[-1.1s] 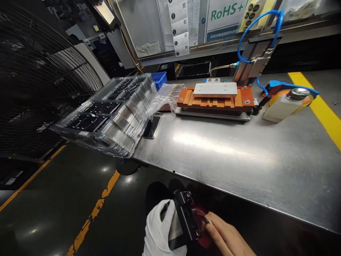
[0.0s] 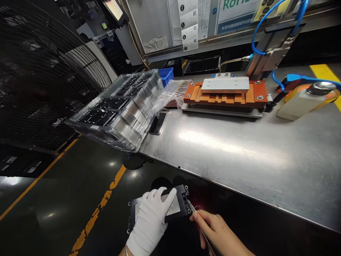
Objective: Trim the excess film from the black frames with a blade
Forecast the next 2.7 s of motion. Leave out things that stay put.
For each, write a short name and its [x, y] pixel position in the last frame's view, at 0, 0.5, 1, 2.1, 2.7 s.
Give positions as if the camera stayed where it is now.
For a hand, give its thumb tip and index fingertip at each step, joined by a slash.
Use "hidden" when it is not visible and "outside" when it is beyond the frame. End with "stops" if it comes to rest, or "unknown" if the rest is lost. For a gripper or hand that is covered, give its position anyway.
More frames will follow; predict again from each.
black plastic frame: [161, 207] [161, 210] [161, 213] [165, 215] [166, 216]
slim trimming blade: [201, 228] [207, 235] [209, 209] [204, 216] [211, 232]
left hand: [158, 209]/[174, 190] [158, 212]/[176, 191] [158, 217]/[178, 194] [160, 227]/[180, 208] [165, 227]/[180, 197]
right hand: [193, 211]/[190, 223] [194, 207]/[185, 220] [203, 213]/[195, 198] [203, 220]/[195, 209] [199, 216]/[200, 237]

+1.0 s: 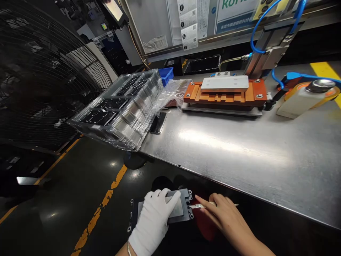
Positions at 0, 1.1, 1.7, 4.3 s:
slim trimming blade: [209, 206] [204, 212] [210, 228] [208, 222]
left hand: [159, 214]/[178, 192] [160, 224]/[180, 205] [165, 223]/[180, 195] unknown
right hand: [203, 210]/[195, 195] [203, 216]/[194, 206] [198, 213]/[200, 233] [195, 228]/[209, 235]

